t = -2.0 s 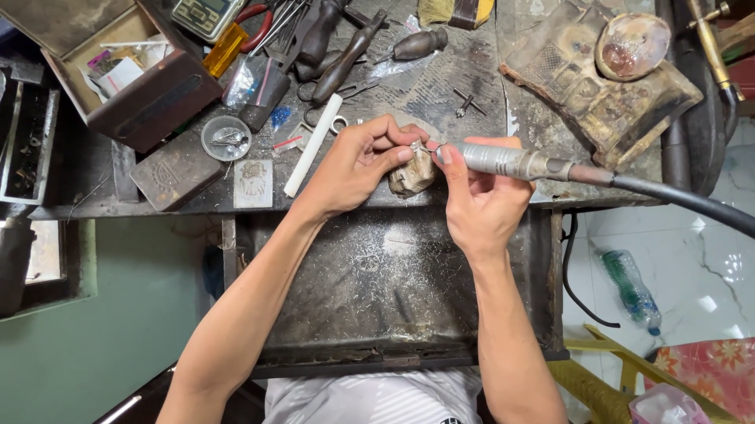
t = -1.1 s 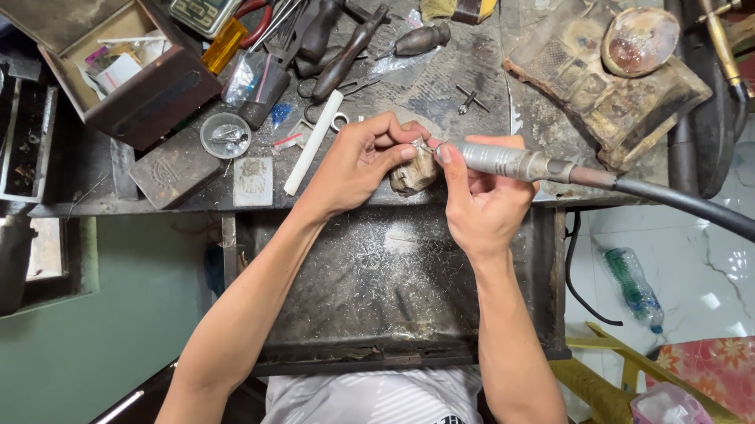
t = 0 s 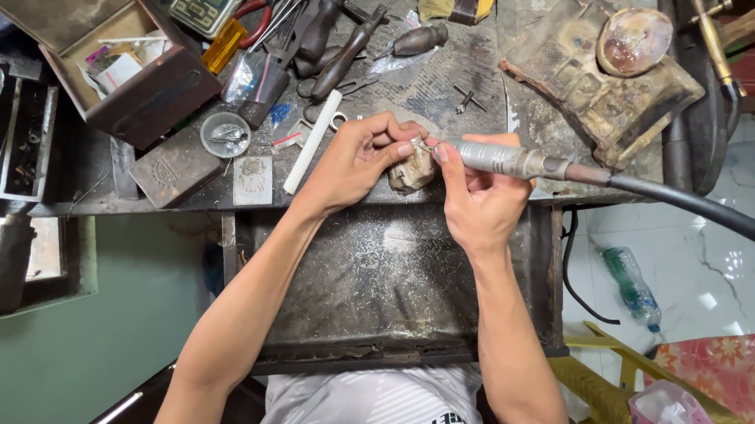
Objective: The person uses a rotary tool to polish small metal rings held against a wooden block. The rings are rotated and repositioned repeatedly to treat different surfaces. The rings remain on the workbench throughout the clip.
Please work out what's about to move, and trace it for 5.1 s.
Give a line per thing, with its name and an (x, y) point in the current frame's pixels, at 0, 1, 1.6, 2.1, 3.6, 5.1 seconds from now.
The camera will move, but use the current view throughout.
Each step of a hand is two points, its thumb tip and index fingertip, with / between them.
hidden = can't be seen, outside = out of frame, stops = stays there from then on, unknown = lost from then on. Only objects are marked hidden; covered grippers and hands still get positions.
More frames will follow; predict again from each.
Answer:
silver rotary tool handpiece: (505, 160) (515, 158) (513, 163) (514, 162) (519, 167) (486, 175)
white wax stick: (313, 143) (313, 143) (313, 143) (313, 143) (313, 143) (382, 159)
small silver ring: (416, 143) (414, 141) (412, 142) (413, 142) (412, 144) (374, 138)
left hand: (417, 149)/(414, 153) (403, 142)/(419, 131) (404, 146)/(422, 135) (403, 143)/(424, 132) (406, 145)/(419, 137) (388, 165)/(384, 158)
right hand: (448, 148)/(468, 144) (466, 146)/(474, 133) (464, 146)/(472, 137) (459, 145)/(467, 139) (478, 147)/(498, 133) (431, 161)/(451, 148)

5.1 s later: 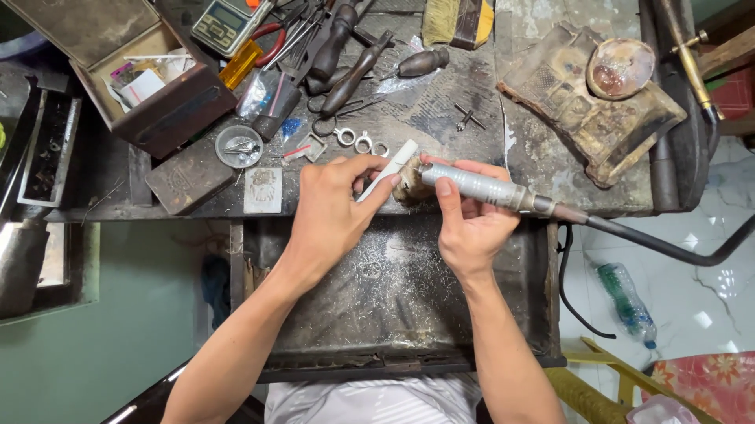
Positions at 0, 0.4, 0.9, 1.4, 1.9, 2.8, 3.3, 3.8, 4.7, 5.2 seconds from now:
silver rotary tool handpiece: (486, 188) (515, 184) (517, 178) (512, 174) (511, 173) (507, 179) (508, 180) (507, 177) (512, 170) (507, 162)
white wax stick: (388, 172) (296, 141) stops
small silver ring: (380, 151) (380, 151) (420, 161) stops
left hand: (394, 178)/(390, 172) (382, 165)/(398, 142) (426, 171)/(427, 145) (415, 160)/(419, 156) (413, 159)/(417, 159) (414, 161)/(420, 163) (416, 161)/(421, 161) (417, 160)/(420, 162) (413, 161)/(419, 158) (414, 161)/(417, 164)
right hand: (434, 174)/(453, 163) (478, 168)/(507, 157) (475, 163)/(483, 154) (464, 160)/(471, 154) (463, 160)/(469, 154) (452, 163)/(467, 158) (449, 164)/(467, 158) (449, 163)/(467, 156) (457, 159)/(469, 154) (448, 153)/(459, 152)

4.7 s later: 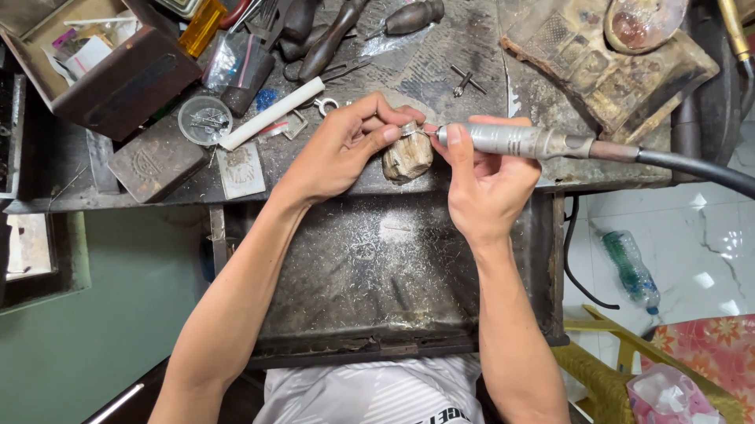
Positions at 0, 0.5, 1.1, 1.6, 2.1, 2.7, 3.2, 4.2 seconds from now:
right hand: (451, 129)/(466, 123) (441, 123)/(454, 121) (449, 134)/(464, 129) (443, 124)/(456, 121) (437, 127)/(452, 122) (436, 129)/(450, 126) (447, 130)/(456, 128) (436, 132)/(450, 127)

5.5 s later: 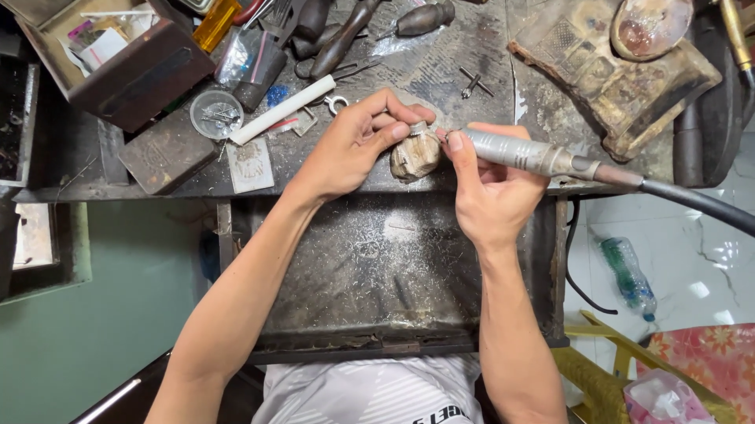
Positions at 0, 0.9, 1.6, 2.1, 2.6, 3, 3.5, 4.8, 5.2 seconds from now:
silver rotary tool handpiece: (520, 154) (513, 147) (519, 148) (519, 145) (515, 146) (528, 154) (564, 157) (561, 156) (540, 157)
small silver ring: (419, 128) (419, 129) (420, 128) (420, 126) (419, 127) (419, 128) (416, 127) (393, 115) (393, 115)
left hand: (412, 130)/(420, 124) (417, 134)/(417, 133) (414, 131)/(419, 129) (413, 129)/(420, 128) (413, 129)/(420, 126) (413, 130)/(422, 122) (412, 135)/(423, 114) (396, 150)/(389, 133) (305, 116)/(289, 101)
right hand: (457, 134)/(472, 130) (444, 129)/(461, 126) (453, 130)/(467, 127) (454, 126)/(465, 124) (446, 129)/(461, 126) (466, 129)/(479, 123) (514, 128)/(537, 116) (513, 138)/(574, 121) (494, 144)/(547, 121)

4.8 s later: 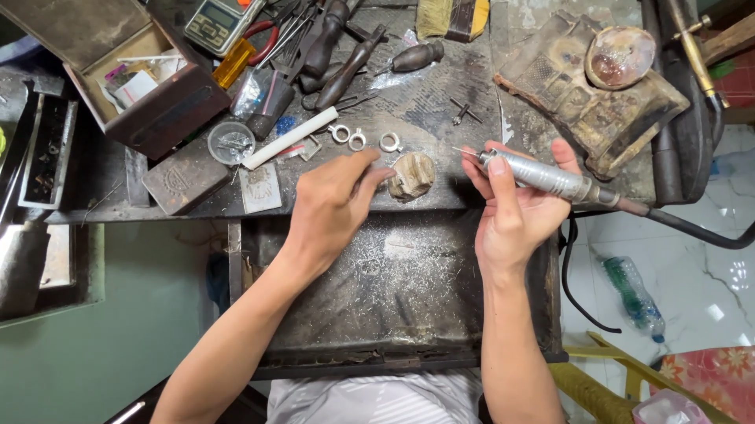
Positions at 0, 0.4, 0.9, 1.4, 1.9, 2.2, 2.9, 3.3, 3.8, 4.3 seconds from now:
silver rotary tool handpiece: (543, 177) (522, 178) (482, 189) (508, 187) (524, 183) (524, 179) (512, 178) (509, 173) (509, 173) (515, 175)
white wax stick: (290, 138) (298, 135) (385, 185) (289, 141) stops
small silver ring: (389, 143) (389, 143) (389, 143) (389, 143) (412, 154) (413, 152) (419, 151) (420, 151) (418, 151) (411, 147)
left hand: (391, 173)/(385, 158) (309, 144)/(295, 131) (388, 196)/(382, 190) (372, 149)/(390, 115) (405, 152)/(423, 138) (405, 151)/(425, 136) (409, 152)/(424, 135) (413, 153)/(422, 147) (412, 155)/(419, 148) (417, 159)/(415, 135)
right hand: (498, 161)/(553, 145) (479, 166)/(527, 146) (433, 184)/(469, 158) (463, 175)/(510, 154) (501, 173)/(528, 159) (498, 167)/(514, 150) (479, 166)/(483, 155) (467, 159)/(474, 150) (468, 159)/(474, 152) (477, 160)/(480, 152)

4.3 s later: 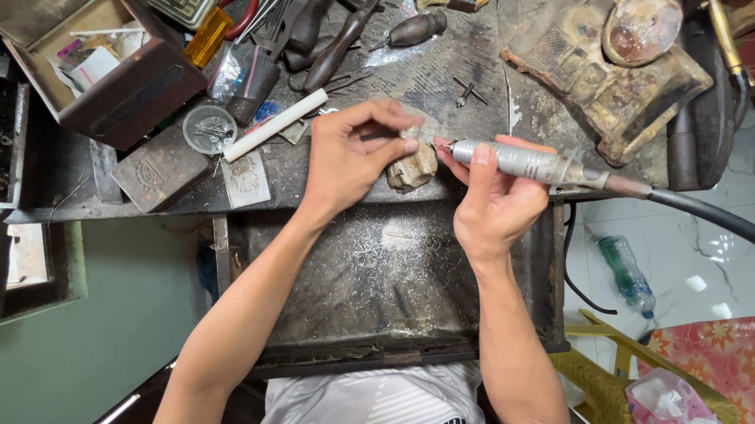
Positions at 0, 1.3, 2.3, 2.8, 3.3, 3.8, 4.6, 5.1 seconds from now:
silver rotary tool handpiece: (526, 164) (522, 153) (521, 149) (520, 148) (518, 148) (526, 153) (519, 143) (517, 148)
left hand: (418, 146)/(416, 120) (419, 141)/(412, 139) (420, 143)/(409, 145) (420, 143)/(409, 146) (419, 144)/(406, 147) stops
right hand: (484, 147)/(487, 138) (486, 138)/(487, 129) (474, 134)/(478, 127) (468, 130)/(476, 125) (465, 130)/(476, 123) (477, 135)/(476, 128) (460, 127)/(461, 126) (457, 129)/(459, 130)

